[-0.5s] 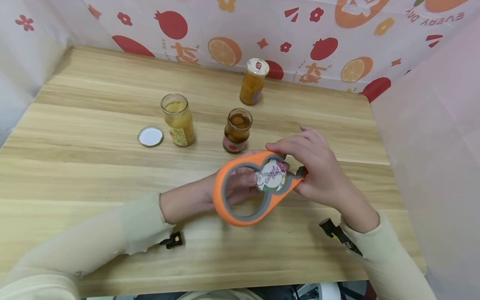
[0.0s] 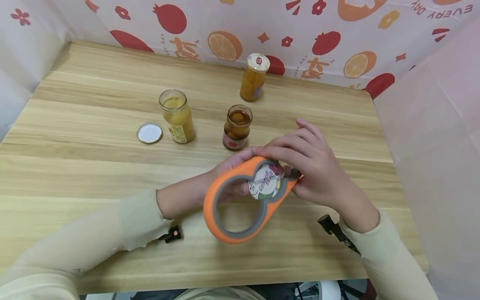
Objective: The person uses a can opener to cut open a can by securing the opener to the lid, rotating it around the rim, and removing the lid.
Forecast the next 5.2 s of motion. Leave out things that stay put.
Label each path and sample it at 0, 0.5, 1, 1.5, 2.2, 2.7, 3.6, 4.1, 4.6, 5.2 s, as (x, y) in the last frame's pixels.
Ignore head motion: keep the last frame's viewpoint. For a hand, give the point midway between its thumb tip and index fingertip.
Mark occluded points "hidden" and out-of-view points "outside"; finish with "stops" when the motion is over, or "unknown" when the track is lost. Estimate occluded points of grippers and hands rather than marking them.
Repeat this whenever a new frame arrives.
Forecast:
orange and gray jar opener: (248, 196) (248, 186) (259, 177) (270, 177) (275, 178) (273, 179) (268, 179) (271, 182) stops
white lid with purple print: (265, 182) (266, 175) (254, 169) (243, 153) (233, 168) (235, 174) (230, 172) stops
white lid with dark rim: (150, 133) (150, 133) (150, 133) (150, 133) (150, 133) (150, 133) (150, 133) (150, 133) (150, 133) (154, 144)
left hand: (251, 168) (256, 164) (242, 158) (233, 156) (231, 172) (227, 176) (220, 176) (151, 149) (140, 133) (141, 141)
right hand: (257, 160) (256, 156) (269, 151) (281, 155) (285, 157) (283, 159) (276, 162) (277, 167) stops

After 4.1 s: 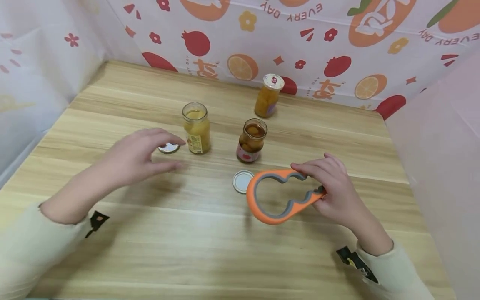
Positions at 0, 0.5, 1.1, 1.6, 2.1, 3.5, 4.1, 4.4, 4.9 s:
orange and gray jar opener: (284, 193) (286, 192) (288, 194) (286, 194) (290, 194) (298, 195) (299, 191) (300, 188) (302, 188)
white lid with dark rim: (169, 145) (169, 145) (172, 153) (184, 168) (192, 169) stops
glass jar of orange fruit: (268, 100) (268, 100) (268, 100) (268, 100) (268, 100) (268, 100) (271, 108) (279, 119) (286, 135)
cream lid with red logo: (273, 82) (273, 82) (273, 82) (273, 82) (273, 82) (273, 82) (279, 89) (289, 101) (297, 118)
left hand: (171, 156) (161, 142) (161, 149) (171, 171) (182, 172) (268, 81) (269, 90) (276, 103) (288, 118)
right hand: (291, 178) (291, 179) (292, 180) (292, 179) (296, 180) (306, 183) (306, 180) stops

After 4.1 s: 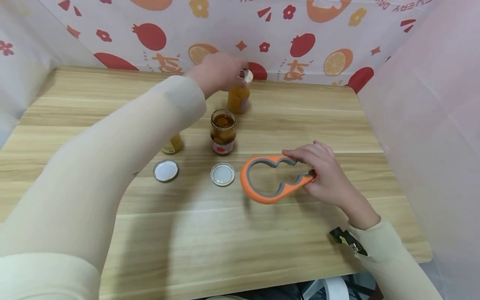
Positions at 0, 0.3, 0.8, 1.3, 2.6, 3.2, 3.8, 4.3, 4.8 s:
orange and gray jar opener: (276, 177) (277, 174) (279, 173) (284, 171) (282, 162) (275, 150) (275, 151) (274, 154) (273, 155)
glass jar of orange fruit: (239, 97) (249, 107) (258, 122) (267, 138) (274, 161) (273, 162) stops
cream lid with red logo: (245, 76) (256, 87) (266, 103) (277, 124) (282, 154) stops
left hand: (234, 78) (243, 91) (257, 104) (267, 127) (272, 161) (279, 157) (282, 156) (280, 160) (282, 162)
right hand: (282, 164) (282, 164) (284, 163) (288, 160) (293, 148) (285, 142) (278, 147) (281, 152) (280, 151)

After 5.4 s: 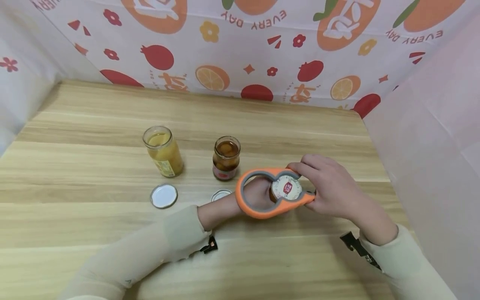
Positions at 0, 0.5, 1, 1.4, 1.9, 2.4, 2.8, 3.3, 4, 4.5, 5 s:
orange and gray jar opener: (275, 191) (275, 192) (275, 192) (276, 194) (277, 196) (282, 202) (283, 200) (285, 201) (290, 202) (288, 204) (281, 227)
cream lid with red logo: (287, 187) (285, 187) (284, 185) (285, 186) (284, 186) (285, 192) (286, 192) (286, 192) (286, 193) (284, 194) (289, 213)
left hand: (285, 199) (284, 198) (282, 199) (285, 194) (284, 196) (281, 205) (283, 201) (281, 205) stops
right hand: (281, 184) (279, 180) (275, 175) (271, 174) (269, 166) (265, 168) (281, 162) (267, 163) (252, 164) (250, 162) (286, 175)

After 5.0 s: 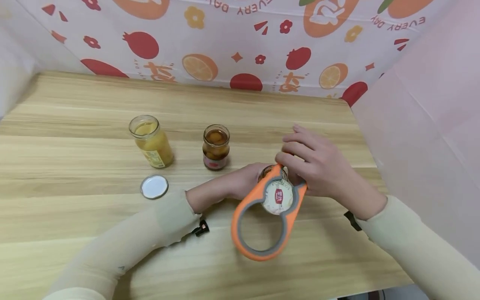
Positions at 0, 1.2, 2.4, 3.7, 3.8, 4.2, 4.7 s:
orange and gray jar opener: (271, 210) (296, 221) (289, 214) (284, 191) stops
glass jar of orange fruit: (269, 178) (272, 166) (275, 144) stops
cream lid with red logo: (278, 197) (304, 214) (297, 207) (294, 187) stops
left hand: (269, 189) (270, 170) (273, 146) (268, 180) (271, 181) (277, 180) (281, 178)
right hand: (275, 159) (310, 193) (302, 189) (298, 173) (296, 174) (283, 173) (283, 173)

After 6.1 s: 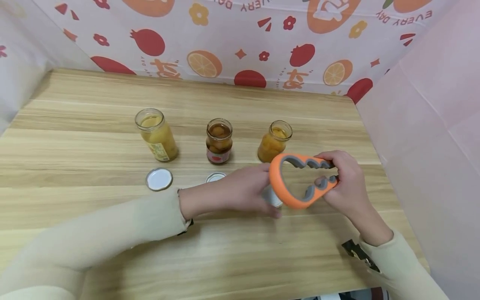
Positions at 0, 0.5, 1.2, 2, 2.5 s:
orange and gray jar opener: (303, 178) (311, 173) (309, 174) (342, 146) hidden
left hand: (272, 202) (266, 202) (270, 196) (243, 200) unknown
right hand: (309, 168) (315, 169) (314, 171) (319, 163) unknown

